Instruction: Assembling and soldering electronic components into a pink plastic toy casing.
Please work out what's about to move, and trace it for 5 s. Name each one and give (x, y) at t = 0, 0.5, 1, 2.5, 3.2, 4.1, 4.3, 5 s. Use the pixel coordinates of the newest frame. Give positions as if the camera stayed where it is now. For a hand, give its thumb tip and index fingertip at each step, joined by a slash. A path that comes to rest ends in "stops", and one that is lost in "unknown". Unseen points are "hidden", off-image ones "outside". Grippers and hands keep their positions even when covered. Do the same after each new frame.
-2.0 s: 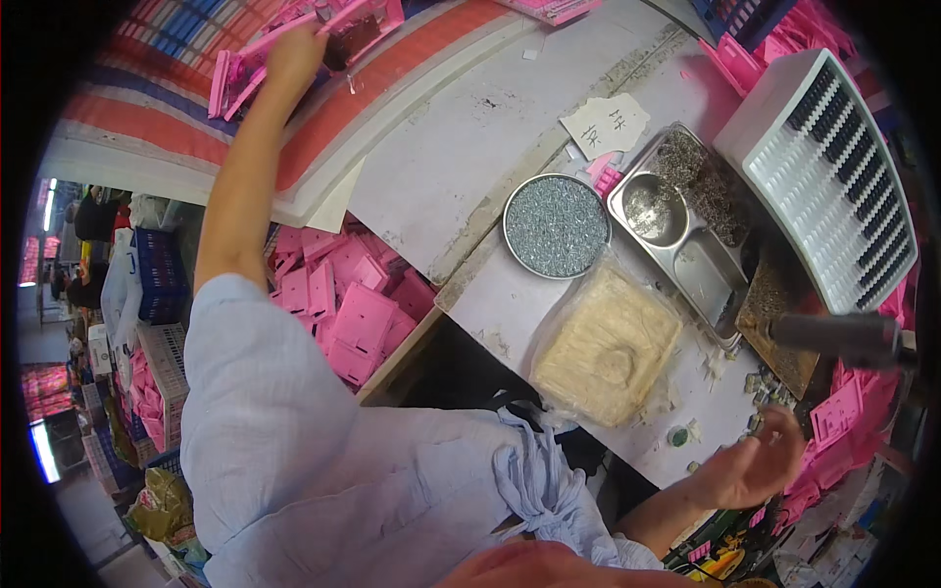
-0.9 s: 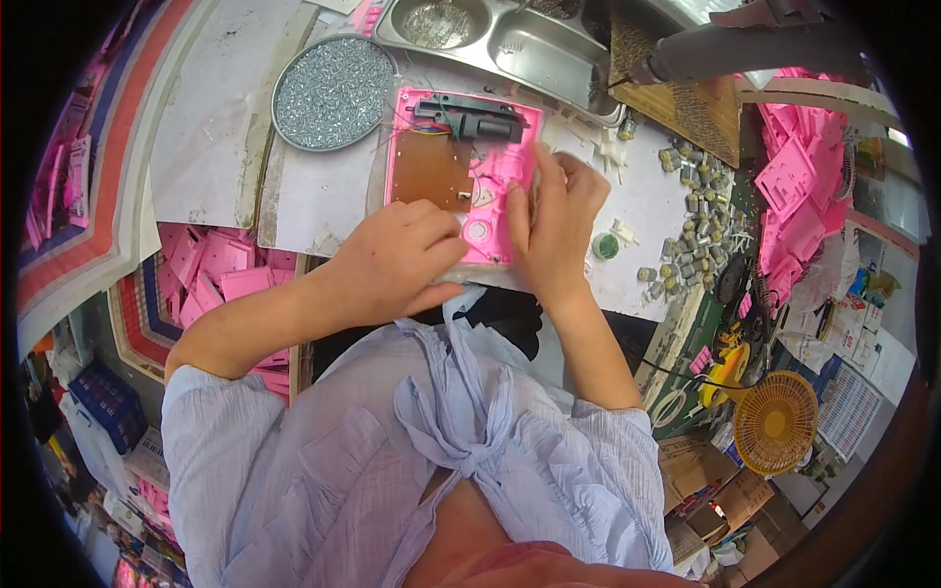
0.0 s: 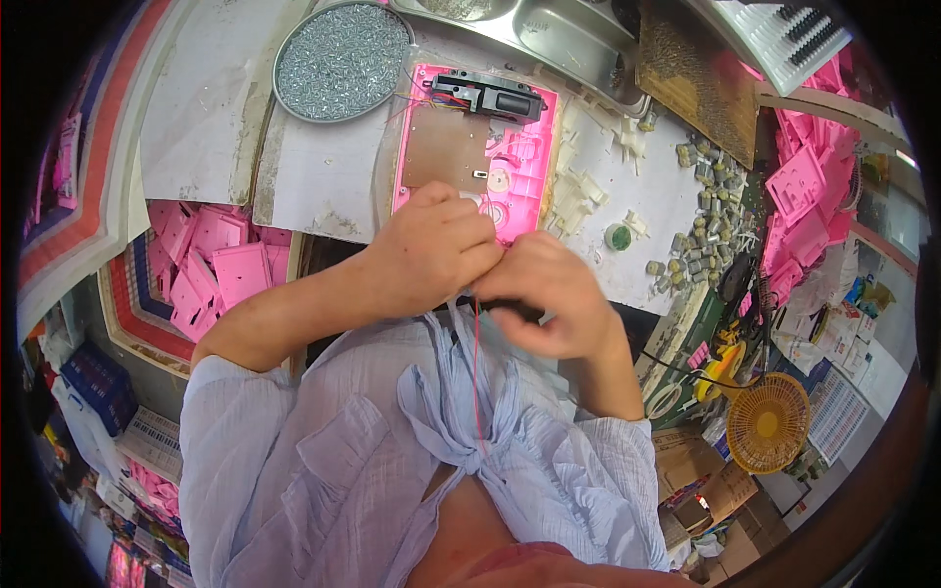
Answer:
white plastic latch: hidden hidden hidden hidden hidden (662, 177) (649, 222) (563, 256)
left hand: (477, 274)/(491, 251) (399, 276)/(385, 276) (401, 252)/(402, 233) (396, 247)/(403, 230) (389, 251)/(392, 234) (538, 24)/(536, 12) (567, 29)/(563, 20) (487, 196)/(469, 204)
right hand: (494, 322)/(485, 299) (419, 254)/(418, 221) (493, 248)/(495, 217) (499, 218)/(504, 205) (482, 231)/(500, 213) (647, 190)/(662, 176) (627, 236)/(645, 216) (540, 268)/(564, 248)

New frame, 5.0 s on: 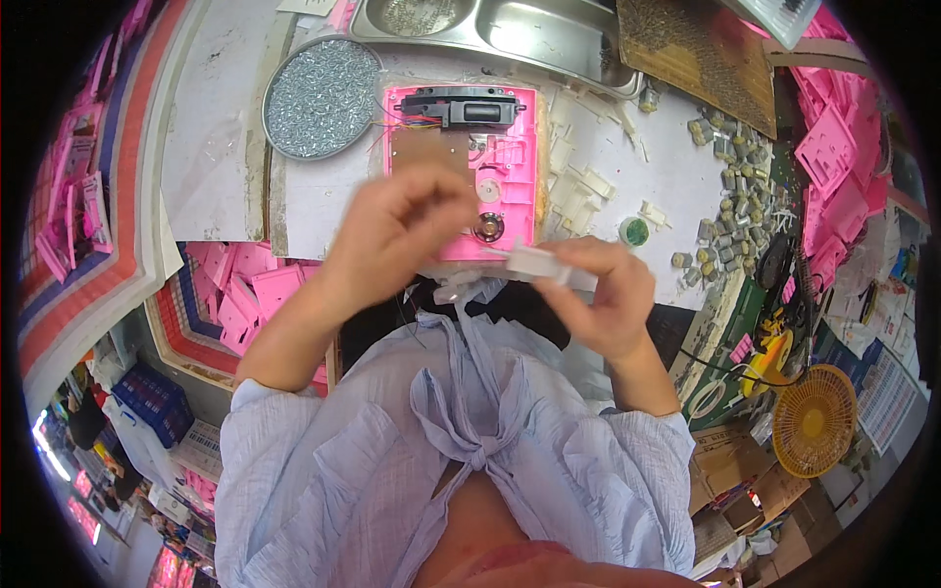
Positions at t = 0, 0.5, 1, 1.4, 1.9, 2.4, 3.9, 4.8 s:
white plastic latch: (541, 266) (579, 246) (565, 214) (518, 195) (506, 187) (505, 192) stops
small silver motor: hidden hidden hidden hidden hidden hidden (657, 237) (664, 261)
left hand: (471, 210)/(458, 219) (503, 154)/(476, 153) (466, 169)/(461, 159) (459, 179)/(458, 167) (467, 179)/(465, 169) (461, 178)/(460, 171) (688, 76)/(684, 63) (660, 32)/(656, 20)
right hand: (540, 276)/(560, 253) (569, 266)/(588, 235) (561, 227)/(574, 198) (536, 206)/(535, 188) (523, 203)/(530, 179) (515, 210)/(520, 185) (651, 266)/(663, 259) (659, 282)/(674, 277)

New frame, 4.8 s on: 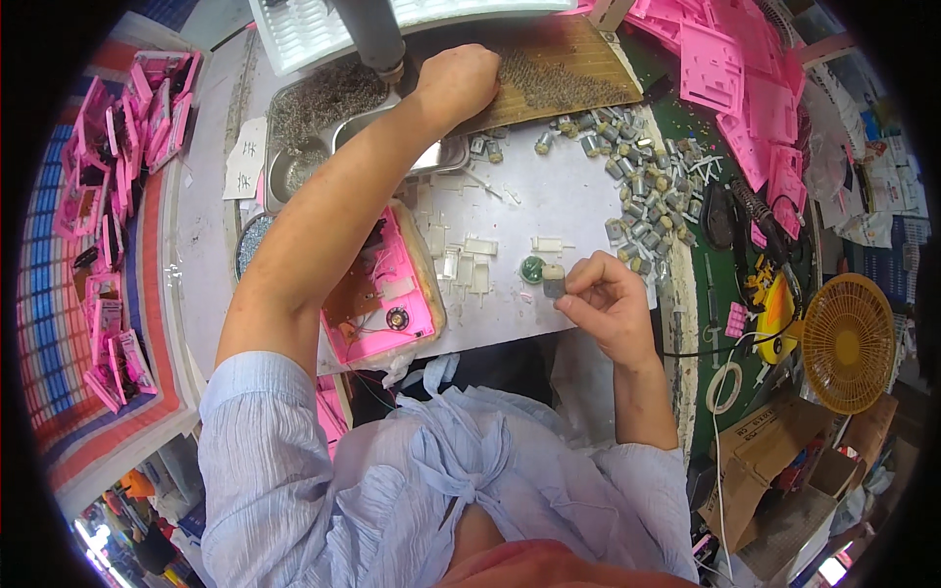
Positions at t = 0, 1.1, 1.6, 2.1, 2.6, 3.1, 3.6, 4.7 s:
small silver motor: (554, 282) (543, 264) (464, 308) (436, 316) (423, 333) (413, 339) (445, 278) (376, 259)
left hand: (488, 82)/(483, 73) (433, 323)/(435, 311) (439, 343)/(436, 329) (430, 343)/(420, 315) (420, 344)/(407, 335) (409, 341)/(394, 331) (390, 268)/(380, 260) (344, 298)/(334, 299)
right hand: (559, 303)/(572, 292) (556, 275)/(541, 252) (470, 332)/(459, 283) (442, 336)/(432, 292) (434, 345)/(422, 321) (440, 347)/(403, 327) (459, 294)/(444, 263) (390, 262)/(374, 249)

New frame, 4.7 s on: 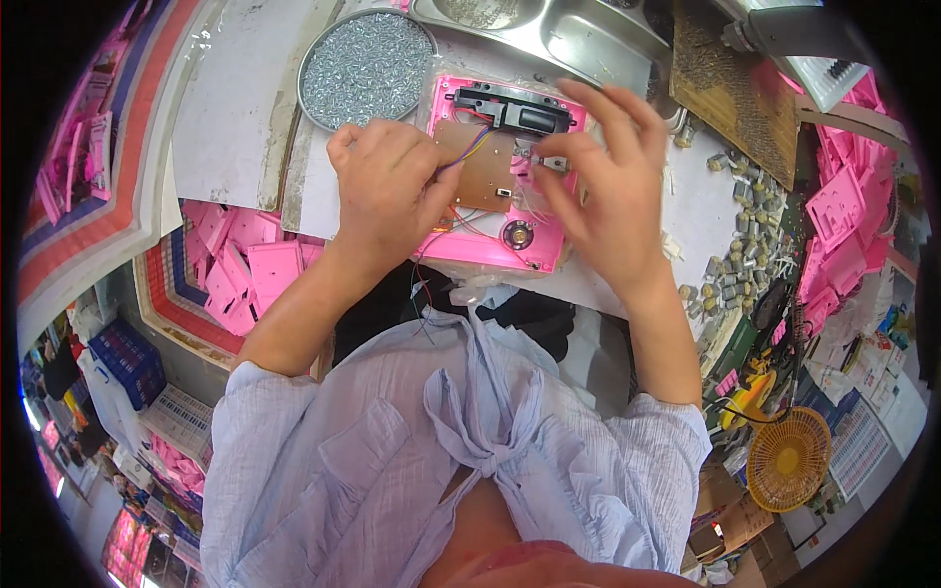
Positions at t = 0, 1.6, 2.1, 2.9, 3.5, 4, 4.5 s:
black soldering iron: hidden hidden hidden (594, 163) (669, 273) (634, 278) (627, 271)
left hand: (451, 170)/(443, 165) (520, 151)/(521, 146) (524, 161)/(532, 149) (528, 162)/(526, 159) (546, 174)/(546, 162) (536, 174)/(540, 161) (535, 175)/(544, 159)
right hand: (552, 170)/(551, 147) (635, 246)/(644, 240) (802, 382)/(803, 367) (555, 169)/(582, 117) (636, 255)/(675, 249) (600, 263)/(636, 250) (591, 258)/(627, 247)

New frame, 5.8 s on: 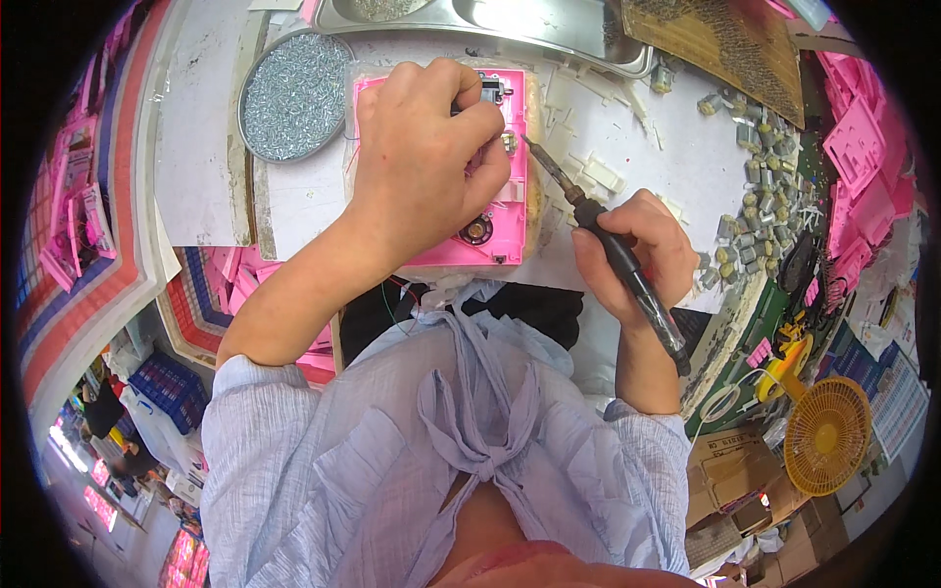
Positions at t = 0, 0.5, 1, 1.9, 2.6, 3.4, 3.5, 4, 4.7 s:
right hand: (571, 229)/(605, 217) (577, 244)/(611, 229) (566, 241)/(600, 226) (583, 240)/(617, 226) (563, 225)/(597, 211) (578, 236)/(609, 232) (579, 237)/(611, 232) stops

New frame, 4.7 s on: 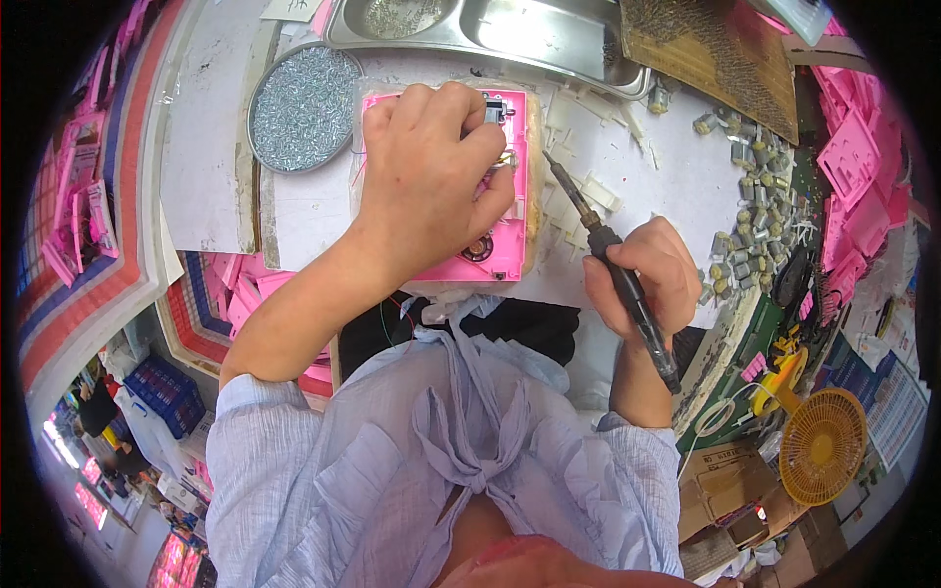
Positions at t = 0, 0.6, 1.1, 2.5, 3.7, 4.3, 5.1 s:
black soldering iron: (617, 269) (630, 242) (518, 114) (602, 226) (505, 145) (567, 243) (540, 238)
left hand: (492, 171)/(486, 150) (391, 151)/(383, 140) (438, 153)/(442, 136) (438, 158)/(432, 147) (443, 166)/(444, 158) (438, 149)/(423, 141) (437, 149)/(422, 141)
right hand: (582, 252)/(613, 248) (588, 235)/(638, 212) (461, 146)/(489, 61) (564, 229)/(604, 184) (459, 167)/(465, 106) (537, 233)/(552, 205) (518, 228)/(519, 209)

